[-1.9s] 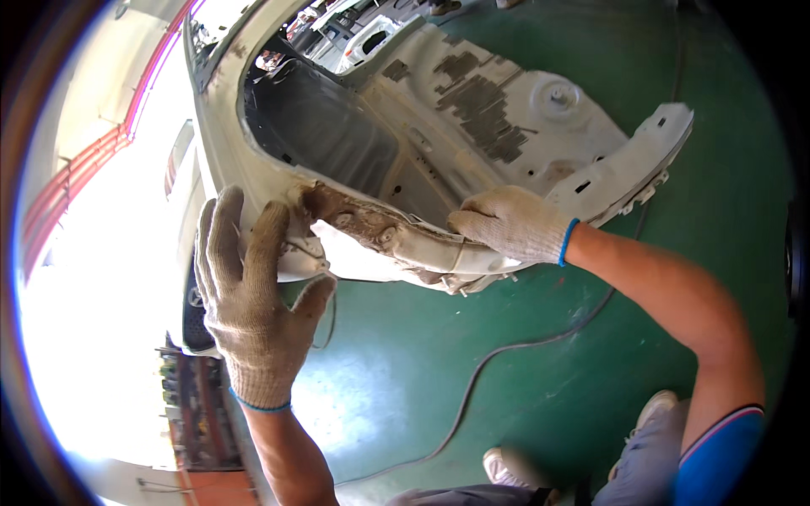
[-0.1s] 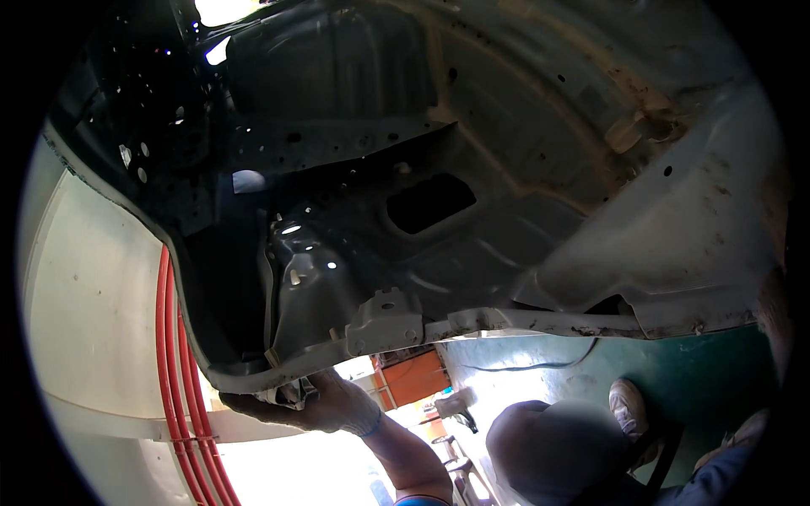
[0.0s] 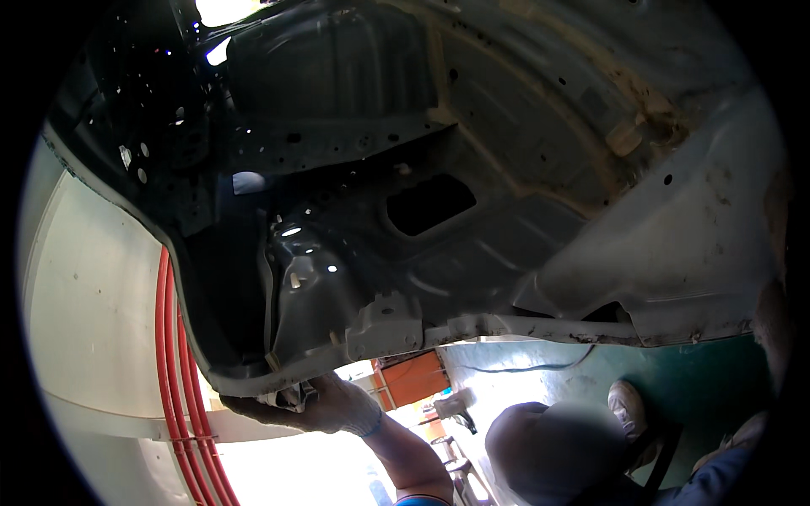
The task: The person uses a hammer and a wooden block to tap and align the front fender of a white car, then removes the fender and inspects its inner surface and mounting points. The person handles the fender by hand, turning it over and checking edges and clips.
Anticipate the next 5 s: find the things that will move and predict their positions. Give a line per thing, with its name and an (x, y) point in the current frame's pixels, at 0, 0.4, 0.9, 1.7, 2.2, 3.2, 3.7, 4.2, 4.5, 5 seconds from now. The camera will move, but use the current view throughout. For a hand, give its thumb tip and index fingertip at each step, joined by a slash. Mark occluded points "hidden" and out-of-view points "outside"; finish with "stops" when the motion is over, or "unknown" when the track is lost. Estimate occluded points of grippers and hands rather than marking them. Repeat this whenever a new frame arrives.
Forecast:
white car body fender section: (405, 177) (401, 170) (399, 163) (321, 191) (311, 197) (255, 225) (241, 246) (230, 235) stops

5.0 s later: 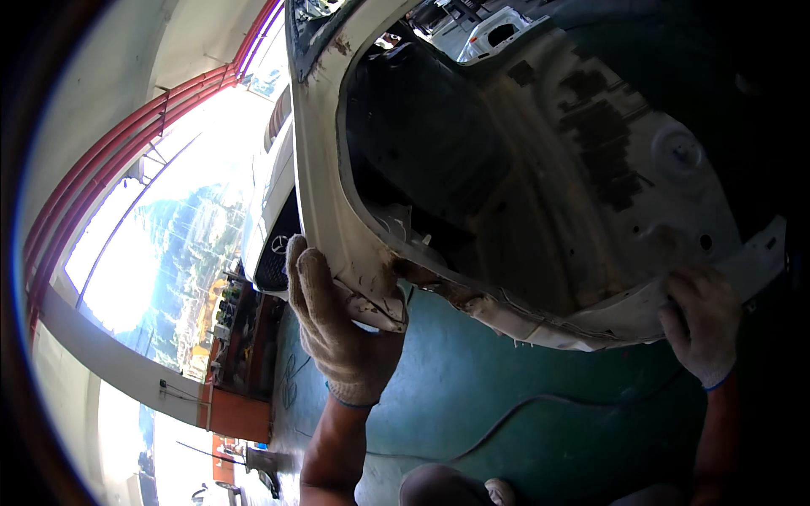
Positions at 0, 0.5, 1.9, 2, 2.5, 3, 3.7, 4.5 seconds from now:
white car body fender section: (491, 187) (500, 197) (466, 68) (465, 69) (463, 74) (454, 75) (450, 73) (459, 82)
left hand: (386, 291)/(306, 255) (307, 296)/(379, 259) (378, 283)/(420, 296) (378, 286)/(420, 299) (392, 334)/(431, 334) (399, 374)/(434, 356) (372, 292)/(413, 307) (385, 323)/(419, 334)
right hand: (670, 306)/(676, 284) (665, 305)/(671, 282) (489, 340)/(480, 315) (486, 335)/(476, 312) (477, 341)/(471, 318) (471, 353)/(466, 331) (477, 363)/(471, 344) (481, 378)/(479, 360)

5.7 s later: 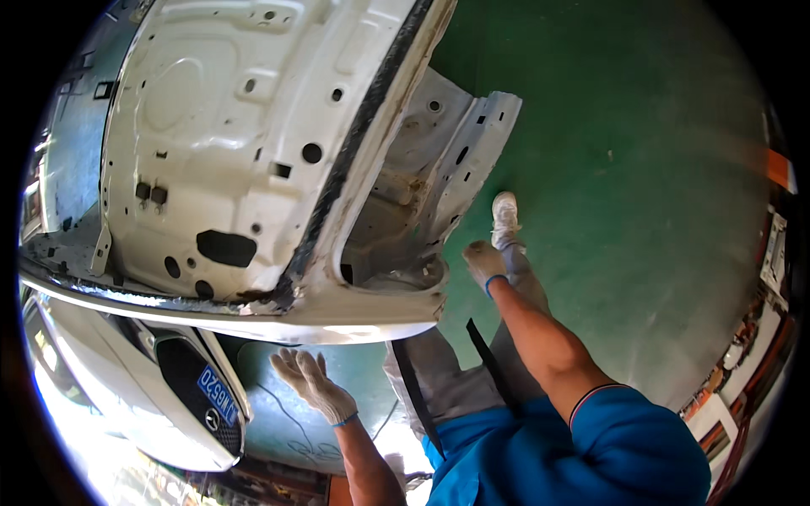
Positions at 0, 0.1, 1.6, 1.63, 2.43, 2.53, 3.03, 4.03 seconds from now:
white car body fender section: (272, 177) (276, 176) (338, 222) stops
left hand: (302, 355)/(278, 354) (312, 331)/(277, 344) (328, 334)/(297, 335) (325, 335)/(295, 338) (332, 334)/(297, 334) (331, 337)/(297, 336) stops
right hand: (464, 252)/(468, 252) (468, 236)/(473, 232) (484, 129)/(503, 136) stops

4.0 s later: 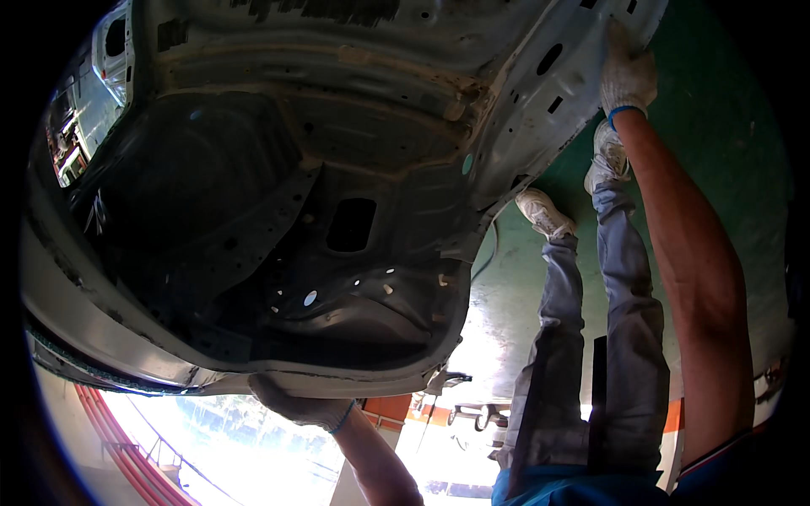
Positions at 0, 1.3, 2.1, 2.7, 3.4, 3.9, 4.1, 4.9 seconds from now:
white car body fender section: (316, 177) (310, 185) (325, 201) (333, 239) (350, 188) (296, 11) (274, 19) (308, 6)
left hand: (292, 378)/(253, 369) (313, 367)/(257, 373) (330, 364)/(267, 379) (331, 372)/(273, 379) (356, 367)/(324, 382) (534, 229)/(543, 226) (536, 222)/(542, 217) (526, 226)/(537, 228)
right hand: (608, 24)/(633, 45) (608, 22)/(633, 46) (607, 15)/(635, 36) (605, 7)/(624, 32) outside outside outside outside

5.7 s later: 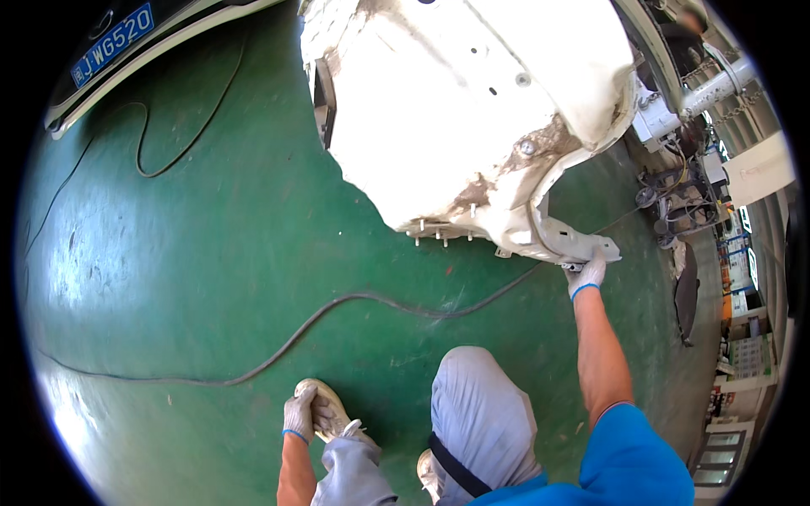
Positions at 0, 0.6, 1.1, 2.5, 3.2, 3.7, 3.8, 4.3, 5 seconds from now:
white car body fender section: (468, 114) (498, 97) (499, 109) (438, 128) (454, 117) (462, 109) (461, 108) (463, 106) (460, 100)
left hand: (311, 387)/(322, 403) (308, 387)/(320, 405) (307, 387)/(319, 405) (658, 416)/(665, 402) (470, 471)/(470, 450) (474, 465)/(470, 441) (474, 467)/(471, 441) (472, 464)/(470, 442) (465, 460)/(468, 431)
right hand: (599, 245)/(588, 242) (600, 243)/(589, 237) (600, 245)/(588, 239) (587, 239)/(569, 255) (586, 240)/(568, 257) (583, 239)/(566, 256) stops

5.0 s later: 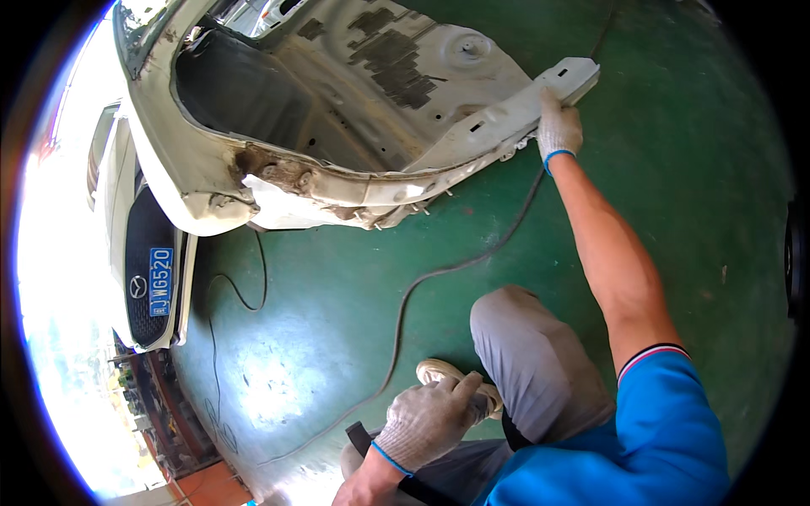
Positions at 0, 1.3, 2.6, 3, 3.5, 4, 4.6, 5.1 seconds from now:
white car body fender section: (329, 114) (356, 119) (351, 117) (331, 116) (319, 119) (301, 121) (312, 117) (317, 117)
left hand: (467, 407)/(471, 379) (181, 155)/(163, 128) (180, 155)/(168, 132) (186, 156)/(177, 135) (188, 153)/(169, 131) (200, 145)/(171, 131) (204, 138)/(172, 126) (207, 136)/(173, 126)
right hand: (544, 87)/(562, 112) (549, 88)/(562, 110) (548, 87)/(565, 110) (553, 87)/(561, 109) (554, 86)/(562, 104) (562, 86)/(567, 106) stops

